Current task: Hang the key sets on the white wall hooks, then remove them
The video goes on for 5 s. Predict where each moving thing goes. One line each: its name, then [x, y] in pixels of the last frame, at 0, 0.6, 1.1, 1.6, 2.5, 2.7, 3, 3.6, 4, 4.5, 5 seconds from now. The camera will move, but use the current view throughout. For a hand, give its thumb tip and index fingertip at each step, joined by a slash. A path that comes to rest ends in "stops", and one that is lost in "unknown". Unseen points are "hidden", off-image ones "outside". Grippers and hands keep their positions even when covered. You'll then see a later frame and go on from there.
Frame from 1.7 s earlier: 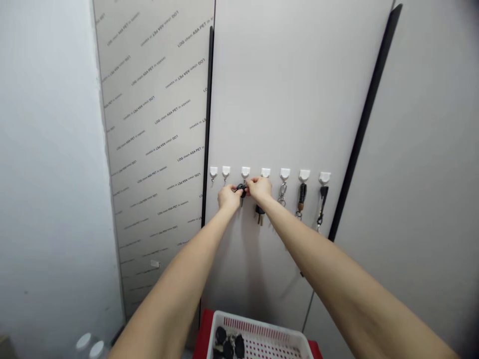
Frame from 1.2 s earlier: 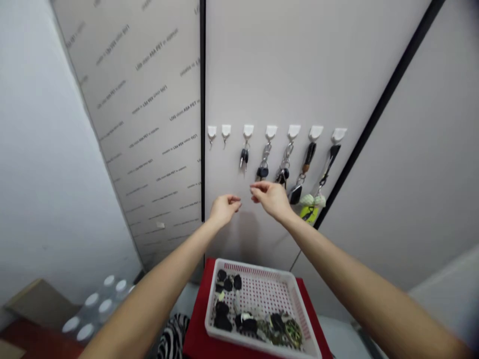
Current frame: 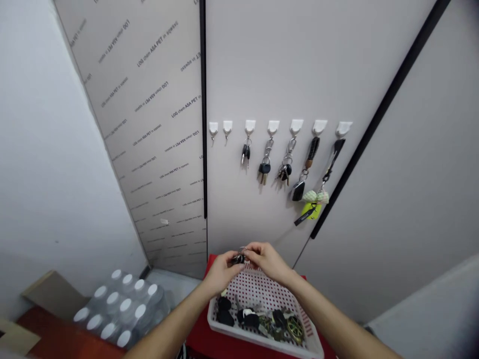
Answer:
round-headed black keys on ring: [239, 258] [233, 206] [225, 146] [226, 152] stops
bunch of black-headed keys: [249, 319] hidden hidden hidden [253, 318] [254, 303] [251, 286] [247, 283] [248, 269] [238, 268] [226, 201]
left hand: [243, 267]/[246, 257] [227, 206]/[230, 208] [216, 153]/[218, 147] [219, 161]/[220, 156] [248, 322]/[254, 312] [245, 303]/[251, 299] [246, 299]/[250, 284] [245, 277]/[248, 280] [243, 265]/[245, 268] [240, 257]/[241, 261] [219, 199]/[223, 196]
right hand: [244, 251]/[243, 258] [232, 188]/[232, 190] [227, 135]/[223, 133] [232, 140]/[226, 137] [263, 319]/[255, 313] [262, 290]/[261, 297] [261, 275]/[263, 280] [261, 275]/[258, 274] [252, 266]/[247, 265] [242, 261]/[243, 265] [224, 188]/[224, 192]

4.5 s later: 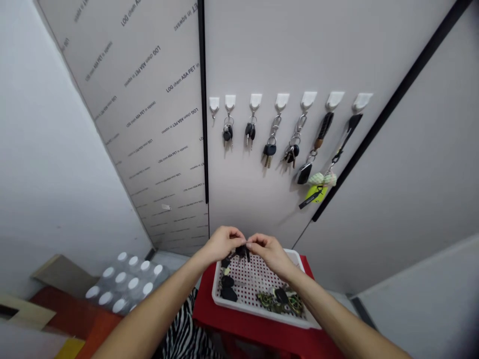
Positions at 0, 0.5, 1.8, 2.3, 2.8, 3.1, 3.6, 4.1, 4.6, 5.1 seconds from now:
bunch of black-headed keys: [242, 250] [229, 185] [213, 131] stops
black keys with silver clip: [293, 150] [293, 150] [293, 150] [293, 150] [293, 150] [293, 150] [293, 150] [293, 150] [298, 140] [297, 143]
lime green keychain with black strap: [320, 184] [320, 184] [320, 184] [320, 184] [320, 184] [320, 184] [320, 184] [322, 183] [328, 199] hidden
left hand: [244, 240]/[245, 243] [222, 183]/[226, 180] [206, 170]/[209, 172] unknown
right hand: [247, 244]/[247, 247] [228, 170]/[227, 175] [230, 178]/[228, 188] unknown

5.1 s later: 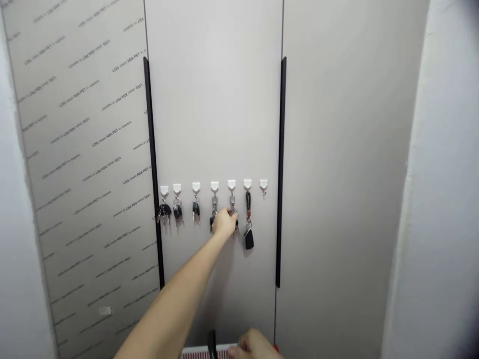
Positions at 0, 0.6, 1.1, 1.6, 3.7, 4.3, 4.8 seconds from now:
round-headed black keys on ring: [177, 209] [177, 209] [177, 209] [177, 209] [177, 209] [184, 197] [175, 182]
bunch of black-headed keys: [163, 210] [163, 210] [163, 210] [163, 210] [163, 210] [166, 210] [156, 194]
black keys with silver clip: [234, 214] [228, 185] [202, 356] hidden hidden hidden hidden
black car fob with leather strap: [249, 234] [249, 229] [261, 287] hidden hidden hidden hidden
left hand: [236, 215]/[233, 214] [223, 172]/[224, 175] [204, 335]/[205, 342] [185, 316]/[188, 318] [135, 348]/[147, 329] [162, 216]/[159, 216] [148, 195]/[147, 203]

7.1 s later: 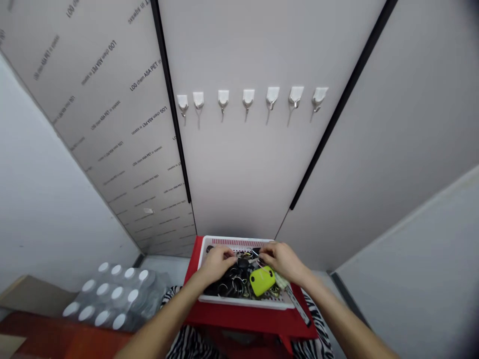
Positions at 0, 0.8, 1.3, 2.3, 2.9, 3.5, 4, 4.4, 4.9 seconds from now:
lime green keychain with black strap: [265, 280] [272, 276] [282, 257] [277, 212] [283, 211] [274, 217] [274, 226] [318, 199] [313, 164]
left hand: [235, 258]/[235, 260] [253, 264]/[262, 255] [267, 229]/[268, 236] [261, 219]/[259, 215] [259, 198]/[256, 200] [258, 188]/[266, 184] [285, 171]/[296, 157] [303, 146]/[297, 151] [321, 106]/[318, 107]
right hand: [260, 253]/[260, 259] [269, 261]/[268, 267] [281, 239]/[276, 242] [296, 190]/[287, 194] [288, 204]/[284, 210] [277, 210]/[277, 219] [285, 174]/[280, 179] [320, 129]/[313, 139] [337, 99]/[325, 106]

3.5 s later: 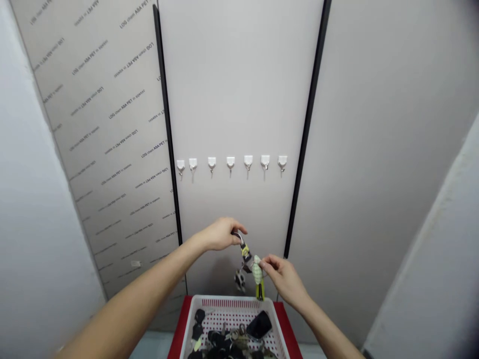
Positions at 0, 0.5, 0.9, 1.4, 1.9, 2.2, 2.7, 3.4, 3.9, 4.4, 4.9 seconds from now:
lime green keychain with black strap: [254, 271] [250, 281] [286, 253] [285, 216] [284, 221] [276, 220] [279, 219] [275, 223] stops
left hand: [240, 241]/[247, 236] [259, 225]/[267, 213] [271, 204]/[268, 207] [283, 171]/[281, 172] [279, 186]/[280, 184] [263, 217]/[265, 215] [245, 237]/[247, 236] [229, 314]/[232, 311] [226, 333]/[231, 335] [222, 330]/[228, 330] [224, 330]/[230, 330]
right hand: [260, 262]/[261, 273] [258, 229]/[256, 232] [279, 193]/[277, 199] [292, 168]/[287, 170] [288, 175]/[284, 184] [291, 175]/[291, 173] [284, 170]/[282, 171] [274, 213]/[271, 207] [242, 333]/[237, 332] outside/[229, 346] [248, 312]/[249, 314]

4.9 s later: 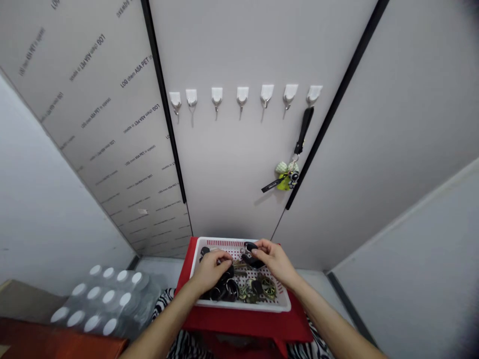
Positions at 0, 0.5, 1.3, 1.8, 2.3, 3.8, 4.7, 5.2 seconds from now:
brass keys with silver clip: [251, 254] [243, 259] [241, 247] [250, 229] [245, 233] [280, 139] stops
left hand: [229, 262]/[234, 262] [222, 280]/[229, 268] [243, 238]/[244, 225] [238, 229]/[242, 230] [247, 216]/[253, 217] [268, 172]/[267, 164] [217, 260]/[226, 255] [225, 252]/[230, 248]
right hand: [253, 250]/[253, 251] [250, 263]/[246, 259] [240, 249]/[236, 243] [254, 229]/[253, 228] [251, 230]/[245, 225] [288, 120]/[282, 127] [236, 266]/[230, 260] [233, 258]/[229, 255]

